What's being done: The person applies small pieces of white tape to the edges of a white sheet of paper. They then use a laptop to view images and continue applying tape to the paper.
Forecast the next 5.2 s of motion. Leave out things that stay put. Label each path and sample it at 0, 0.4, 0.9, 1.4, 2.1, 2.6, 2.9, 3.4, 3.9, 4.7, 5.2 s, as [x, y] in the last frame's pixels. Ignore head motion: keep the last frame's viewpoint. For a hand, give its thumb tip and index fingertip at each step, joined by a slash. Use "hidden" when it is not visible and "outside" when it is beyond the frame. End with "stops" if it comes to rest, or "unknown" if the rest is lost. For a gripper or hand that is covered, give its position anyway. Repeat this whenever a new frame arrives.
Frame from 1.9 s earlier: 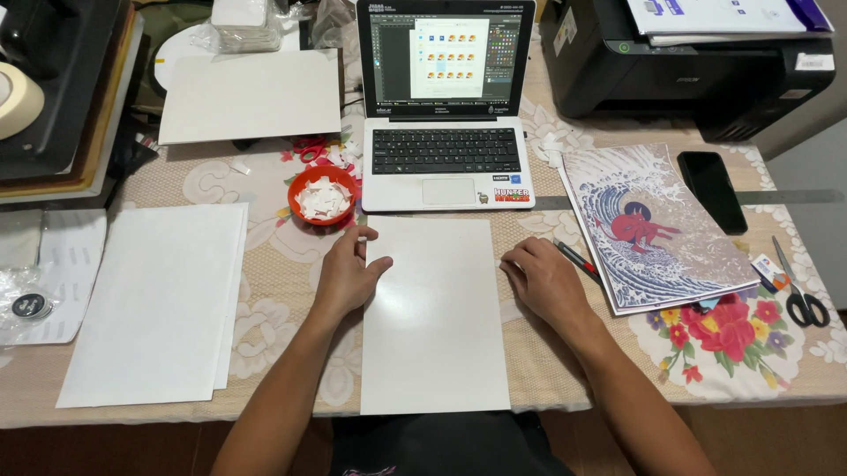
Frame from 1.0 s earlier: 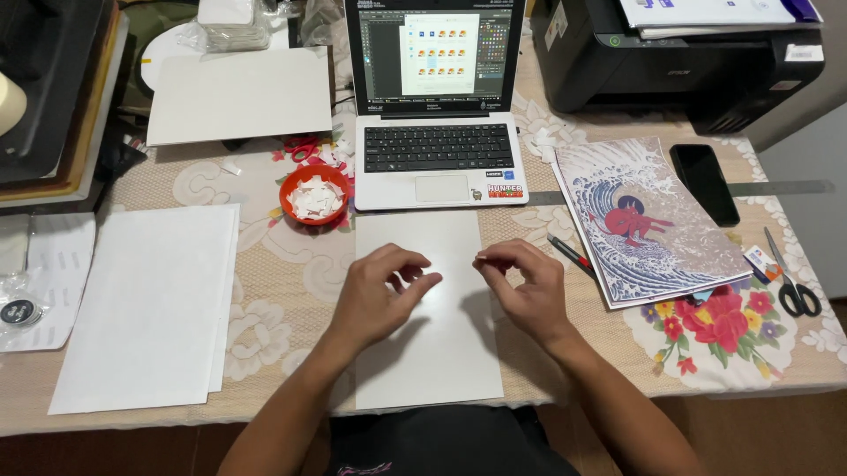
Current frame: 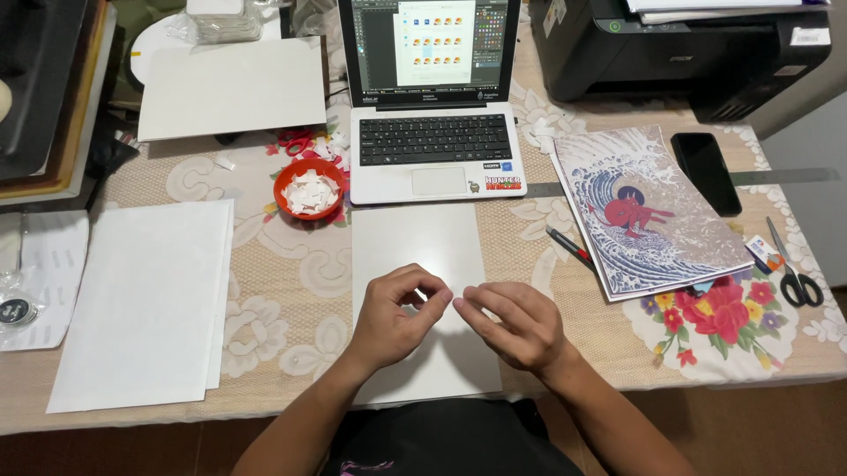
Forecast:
wave art print with white back: [643, 212] [643, 212] [643, 213] [647, 215] [540, 222] [415, 315] [413, 306] [417, 304] [416, 303] [423, 306] [427, 325]
small white tape strip: [453, 297] [301, 262] [291, 263] [289, 261] stops
left hand: [449, 293]/[450, 295] [282, 259]/[287, 265] [277, 256]/[263, 258] [292, 255]/[282, 255] [402, 255]/[416, 244] [367, 260]/[346, 226] [368, 254]/[346, 219] [376, 250]/[350, 217] [391, 242]/[362, 212] [400, 230]/[376, 211] [381, 285]/[381, 277]
right hand: [465, 300]/[457, 307] [647, 253]/[708, 232] [686, 258]/[752, 243] [753, 235]/[759, 231] [482, 351]/[470, 330] [403, 422]/[406, 387] [456, 407]/[442, 351] [478, 396]/[454, 373] [469, 399]/[454, 348] [491, 391]/[473, 374] [504, 410]/[483, 392]

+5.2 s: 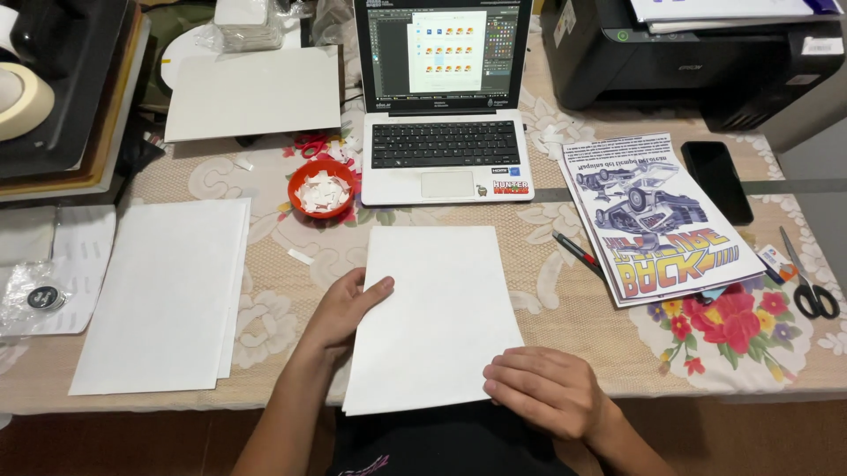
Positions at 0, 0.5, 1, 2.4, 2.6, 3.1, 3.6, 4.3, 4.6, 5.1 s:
wave art print with white back: [434, 317] [409, 244] [445, 294] stops
left hand: [391, 281]/[391, 275] [348, 276]/[341, 232] [395, 301]/[369, 288] [398, 272]/[380, 275] [403, 264]/[391, 275] [397, 273]/[384, 283] stops
right hand: [508, 403]/[488, 386] [506, 422]/[546, 292] [501, 310]/[543, 259] [491, 238]/[496, 206] [456, 207]/[447, 178] [442, 203]/[441, 170] [442, 201]/[440, 163] [441, 202]/[443, 161] [442, 201]/[442, 164] [441, 202]/[442, 171]

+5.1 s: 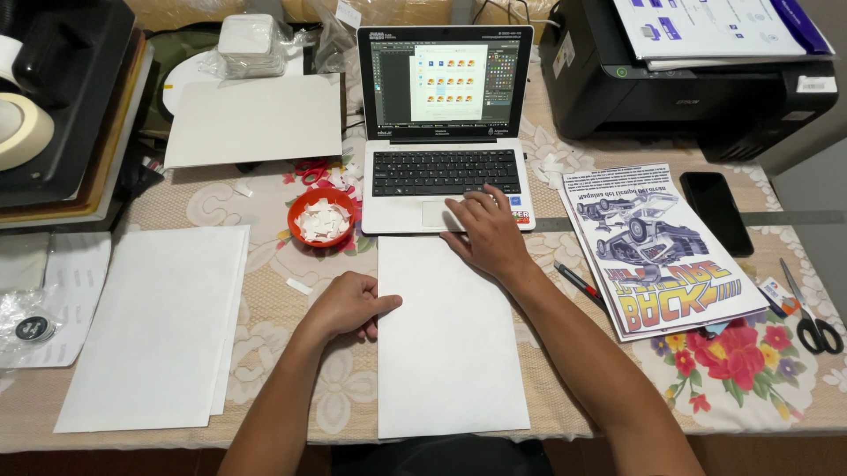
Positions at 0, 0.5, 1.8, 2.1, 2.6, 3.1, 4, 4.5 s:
right hand: [443, 232]/[444, 201] [441, 231]/[435, 216] [442, 231]/[437, 215] [442, 231]/[436, 213] [442, 230]/[438, 209] stops

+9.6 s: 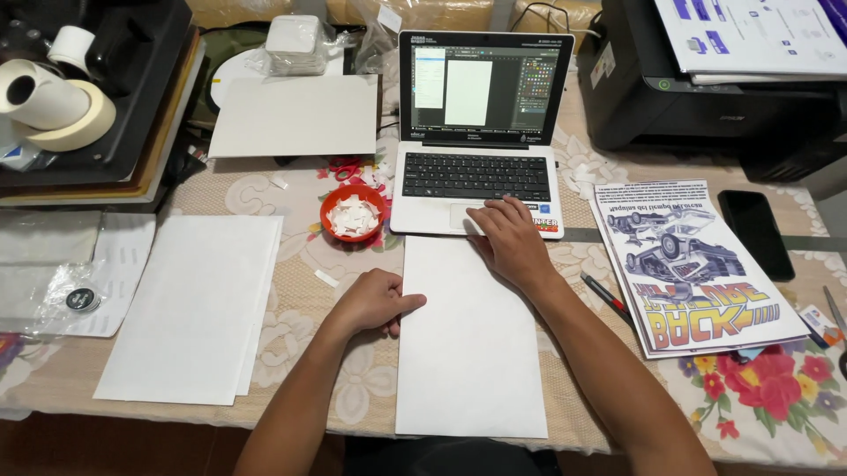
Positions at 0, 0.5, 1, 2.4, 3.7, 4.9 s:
wave art print with white back: [470, 335] [471, 334] [471, 333] [473, 330] [477, 330] [464, 312]
left hand: [421, 304]/[404, 314] [422, 303]/[405, 314] [421, 303]/[405, 313] [423, 303]/[408, 308] [410, 243]/[403, 236] [407, 217]/[399, 200]
right hand: [471, 233]/[465, 209] [471, 233]/[465, 210] [471, 233]/[462, 209] [481, 258]/[479, 216] [497, 233]/[488, 195] [548, 221]/[548, 203]

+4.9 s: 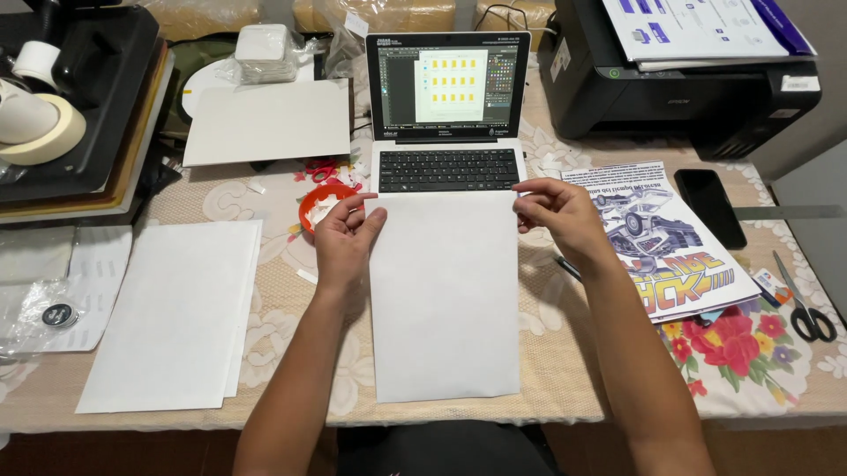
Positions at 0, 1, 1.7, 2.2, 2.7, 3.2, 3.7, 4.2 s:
wave art print with white back: [443, 297] [436, 296] [436, 298] [436, 297] [437, 298] [437, 299] [396, 285] [390, 320]
left hand: [383, 210]/[374, 194] [365, 217]/[357, 206] [368, 218]/[358, 206] [369, 219]/[361, 206] [369, 218]/[359, 207] [371, 218]/[363, 207] [314, 217]/[305, 207] [328, 232]/[320, 222]
right hand: [517, 206]/[516, 189] [460, 222]/[456, 206] [468, 210]/[462, 206] [465, 213]/[460, 207] [466, 217]/[462, 213] [466, 218]/[462, 213] [459, 223]/[457, 211] [453, 225]/[454, 207]

